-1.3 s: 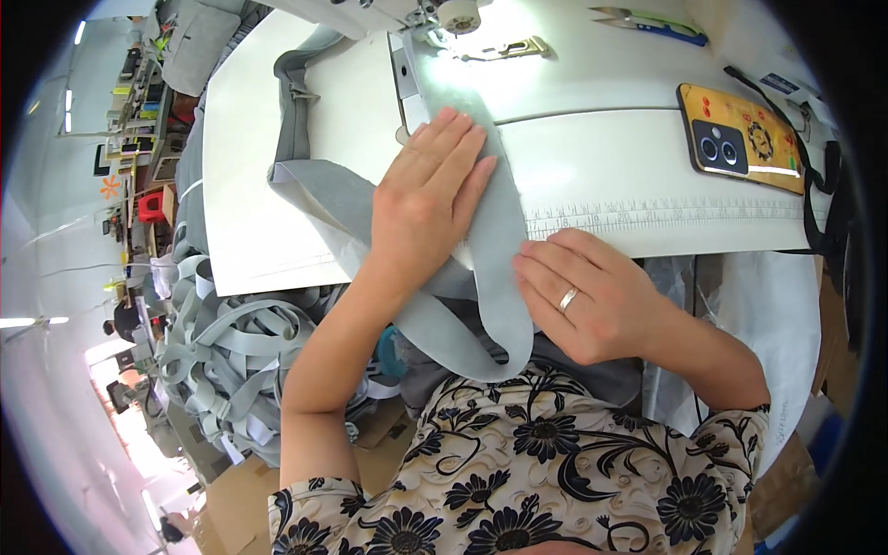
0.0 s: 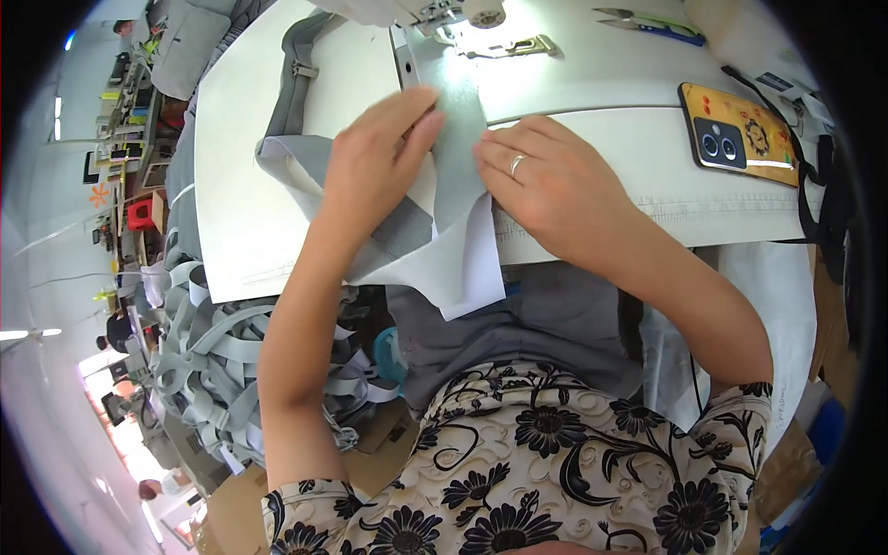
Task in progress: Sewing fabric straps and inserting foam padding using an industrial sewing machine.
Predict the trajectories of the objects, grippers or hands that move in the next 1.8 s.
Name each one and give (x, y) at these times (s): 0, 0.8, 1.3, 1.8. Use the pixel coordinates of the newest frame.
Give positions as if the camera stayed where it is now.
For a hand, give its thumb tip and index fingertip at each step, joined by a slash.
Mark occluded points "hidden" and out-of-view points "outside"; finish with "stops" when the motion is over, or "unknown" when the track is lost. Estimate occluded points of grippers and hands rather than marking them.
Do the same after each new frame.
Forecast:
long grey fabric strap with white lining: (458, 173) (474, 249) (478, 242) (481, 230)
left hand: (433, 125)/(427, 106) (382, 318)/(375, 281) (488, 324)/(480, 295) (476, 279)/(463, 266)
right hand: (510, 190)/(500, 168) (519, 290)/(512, 272) (521, 293)/(519, 281) (517, 284)/(512, 287)

